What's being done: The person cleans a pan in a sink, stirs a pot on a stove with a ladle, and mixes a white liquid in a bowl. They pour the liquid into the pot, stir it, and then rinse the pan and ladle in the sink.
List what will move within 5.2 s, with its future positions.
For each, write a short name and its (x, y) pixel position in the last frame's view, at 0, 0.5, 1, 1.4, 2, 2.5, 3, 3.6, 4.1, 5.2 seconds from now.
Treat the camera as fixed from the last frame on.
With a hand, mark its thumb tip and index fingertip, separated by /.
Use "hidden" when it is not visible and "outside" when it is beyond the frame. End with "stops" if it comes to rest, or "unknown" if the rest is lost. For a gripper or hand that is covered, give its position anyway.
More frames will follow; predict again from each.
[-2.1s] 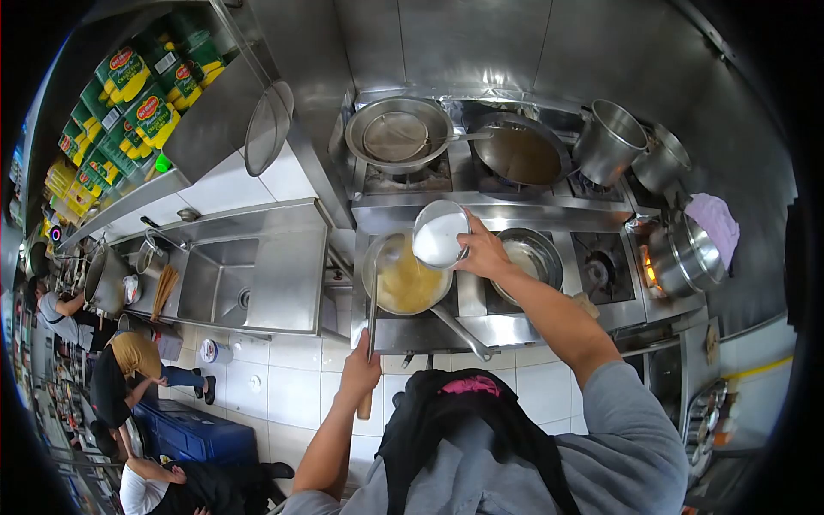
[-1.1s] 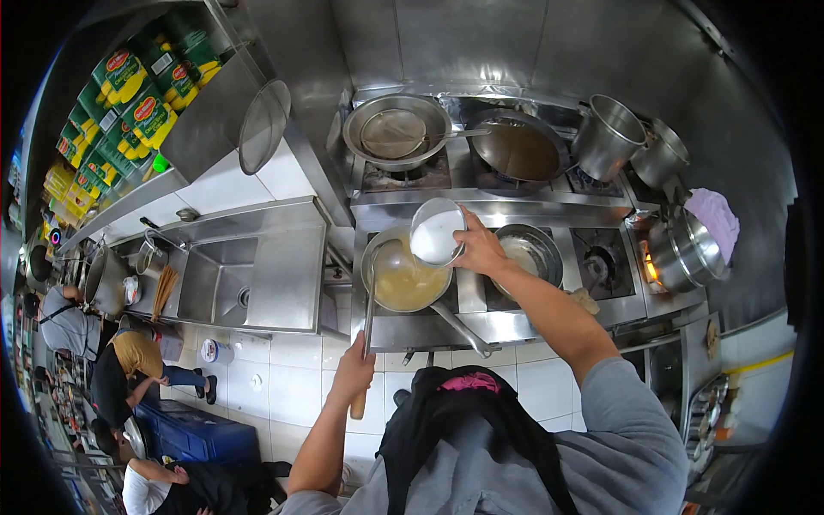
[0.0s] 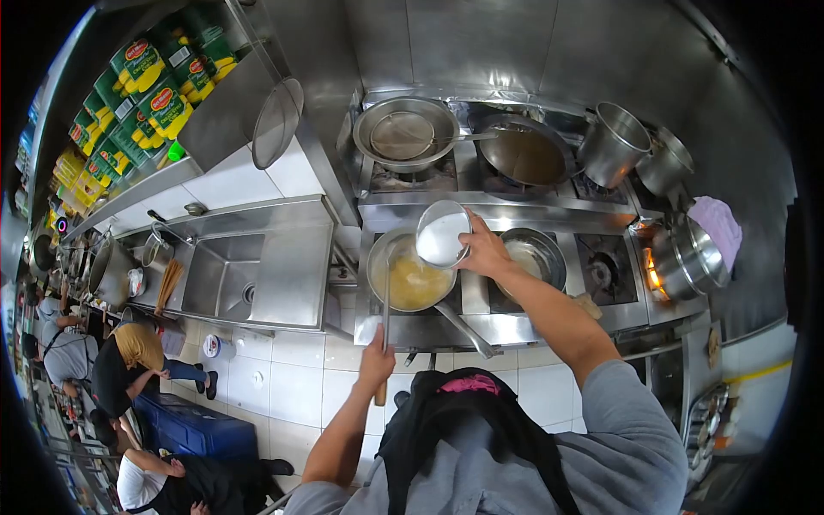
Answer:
steel ladle with wooden handle: (386, 304) (406, 311) (386, 304) (405, 311) (392, 304) (397, 311) (401, 306) (383, 312) (411, 303) (411, 302)
deep steel container of white liquid: (443, 234) (443, 235) (443, 235) (443, 233) (444, 234) (447, 233) (447, 233) (447, 232) (445, 231) (464, 232)
left hand: (391, 345)/(380, 325) (396, 339)/(393, 340) (391, 344)/(379, 321) (395, 338)/(395, 337) (396, 342)/(386, 322) (396, 343)/(397, 335) (405, 344)/(396, 327) (382, 353)/(375, 334) (402, 334)/(402, 331) (384, 351)/(391, 326)
right hand: (459, 264)/(469, 247) (459, 264)/(469, 247) (461, 264)/(465, 245) (459, 262)/(468, 245) (461, 262)/(469, 246) (463, 262)/(470, 244) (463, 262)/(471, 244) (464, 260)/(467, 242) (461, 260)/(470, 242) (473, 261)/(490, 247)

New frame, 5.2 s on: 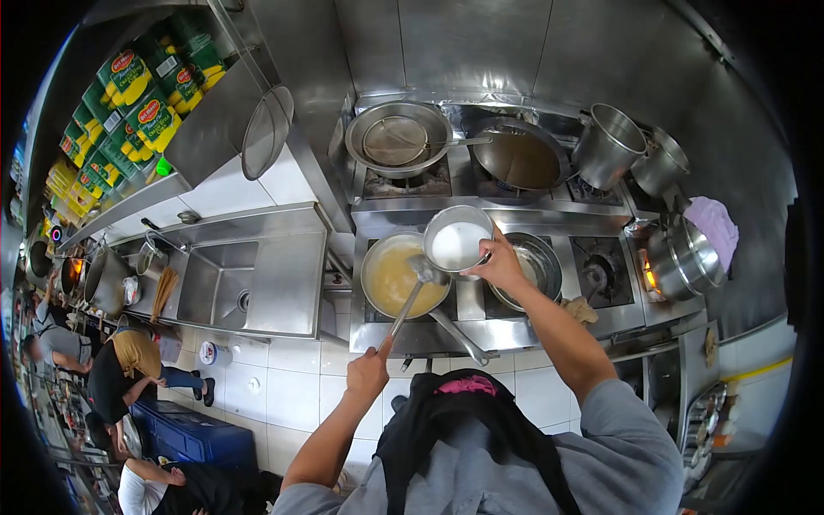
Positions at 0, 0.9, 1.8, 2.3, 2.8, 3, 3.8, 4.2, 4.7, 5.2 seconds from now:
steel ladle with wooden handle: (406, 310) (383, 318) (405, 322) (395, 302) (407, 311) (405, 314) (384, 319) (395, 323) (383, 299) (390, 323)
deep steel container of white liquid: (458, 239) (499, 245) (493, 248) (526, 259) (545, 264) (542, 269) (576, 308) (607, 322) (588, 347) (587, 353)
left hand: (380, 360)/(386, 335) (367, 368)/(366, 345) (388, 347)/(393, 349) (395, 335)/(388, 318) (405, 353)/(405, 340) (400, 358)/(401, 345) (387, 352)/(379, 337) (390, 348)/(394, 345) (385, 337)/(375, 318) (353, 367)/(366, 343)
right hand: (468, 269)/(484, 255) (482, 286)/(500, 273) (476, 275)/(491, 260) (502, 284)/(525, 275) (520, 317)/(545, 309) (522, 325)/(547, 317) (514, 335)/(537, 326) (516, 338)/(539, 329) (520, 345)/(544, 337) (516, 347)/(540, 338)

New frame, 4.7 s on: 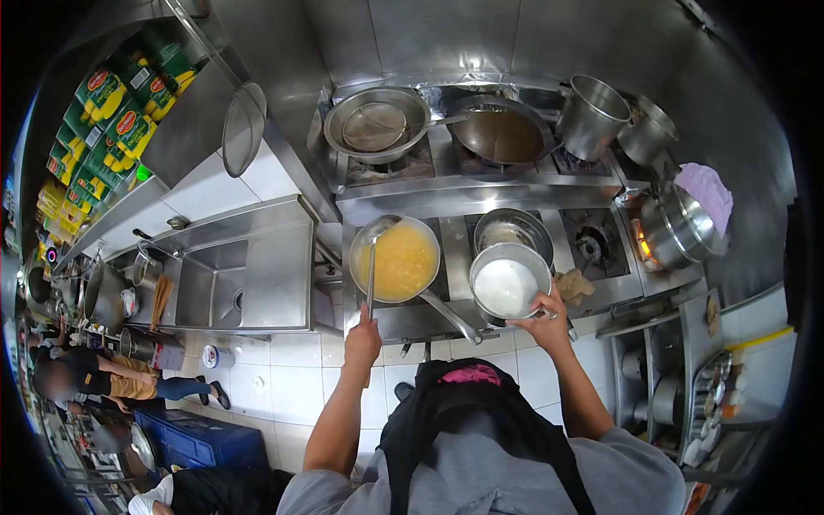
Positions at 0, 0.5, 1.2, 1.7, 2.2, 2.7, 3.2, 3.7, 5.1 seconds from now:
steel ladle with wooden handle: (371, 283) (380, 307) (373, 298) (390, 295) (406, 292) (392, 302) hidden hidden (365, 319)
deep steel container of white liquid: (509, 282) (505, 286) (568, 302) (684, 326) (713, 328) (710, 339) stops
left hand: (375, 321)/(364, 303) (346, 354)/(357, 329) (356, 348)/(355, 326) (366, 327)/(367, 325) (396, 327)/(397, 330) (400, 345)/(384, 329) (362, 318)/(363, 299) (471, 407)/(482, 398) (353, 318)/(347, 329)
right hand: (510, 319)/(534, 310) (508, 323)/(531, 312) (560, 340)/(581, 341) (659, 342)/(670, 354) (702, 334)/(708, 345) (698, 350)/(706, 351) (524, 486)/(534, 488) outside outside

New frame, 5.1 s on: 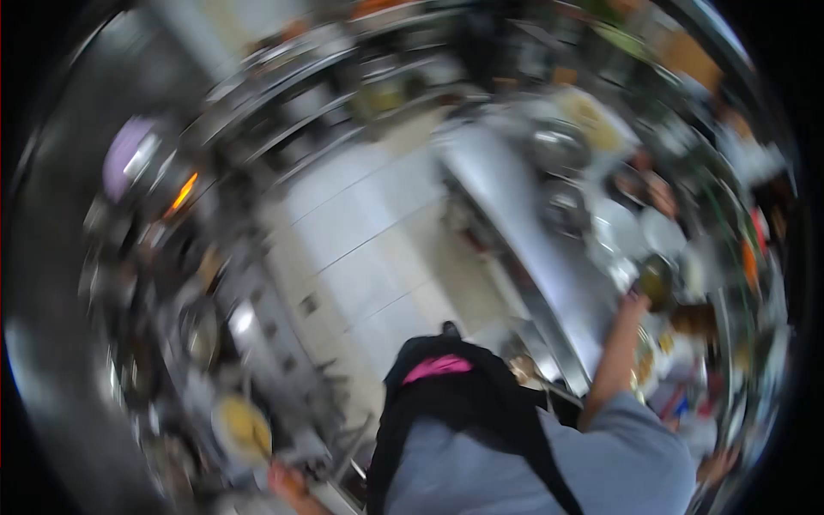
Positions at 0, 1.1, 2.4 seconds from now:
steel ladle with wooden handle: (264, 451) (244, 465) (257, 480)
small steel bowl of beaten egg: (654, 282) (180, 427) (191, 445)
left hand: (270, 458)/(278, 462) (270, 478)/(268, 475) (276, 489)/(277, 489)
right hand: (647, 285)/(646, 278) (210, 402)/(208, 399) (216, 417)/(215, 415)

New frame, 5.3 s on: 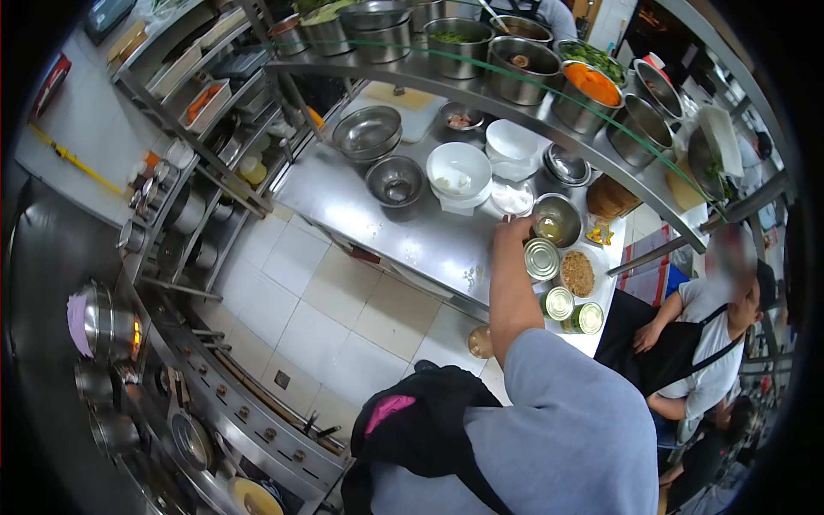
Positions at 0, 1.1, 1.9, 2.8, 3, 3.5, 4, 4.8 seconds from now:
steel ladle with wooden handle: hidden (263, 514) outside outside (277, 513) (255, 508) (255, 486) (243, 372)
long-handled metal saucepan: (255, 498) (255, 498) (255, 498) (255, 498) (255, 498) (255, 498) (257, 499) (298, 425)

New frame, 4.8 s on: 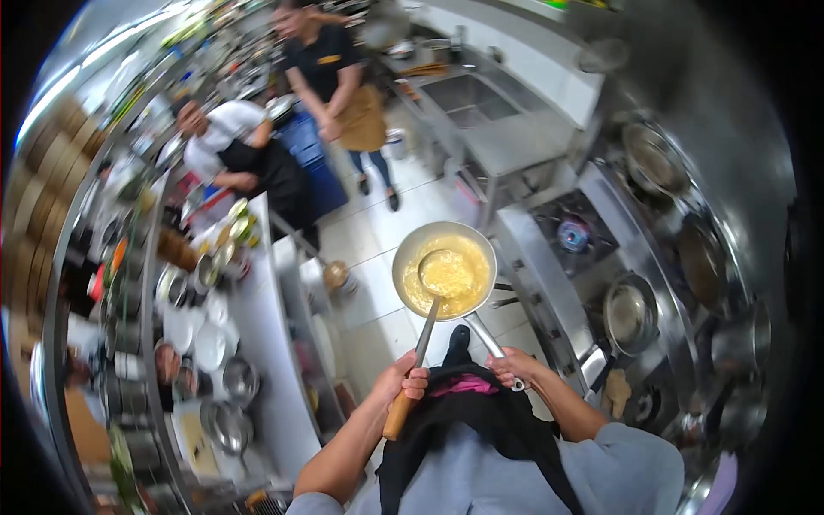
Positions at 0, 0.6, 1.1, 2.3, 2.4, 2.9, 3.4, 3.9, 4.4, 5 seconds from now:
steel ladle with wooden handle: (426, 328) (284, 373) (213, 352) (175, 361) (173, 366) (176, 359) (182, 376) (186, 374) (295, 244) (433, 92)
long-handled metal saucepan: (444, 270) (268, 312) (208, 304) (193, 314) (193, 315) (193, 316) (187, 320) (183, 302) (289, 228) (434, 93)
left hand: (413, 351)/(421, 343) (320, 424)/(299, 413) (244, 380)/(229, 377) (191, 388)/(178, 377) (186, 385)/(174, 376) (192, 402)/(181, 387) (199, 409)/(189, 398) (212, 420)/(196, 406) (304, 296)/(294, 286) (424, 105)/(429, 106)
right hand: (485, 361)/(496, 359) (332, 358)/(341, 349) (253, 307)/(256, 300) (231, 324)/(235, 318) (230, 326)/(234, 320) (232, 326)/(238, 321) (226, 332)/(232, 328) (228, 330)/(233, 325) (345, 225)/(354, 223) (435, 101)/(433, 116)

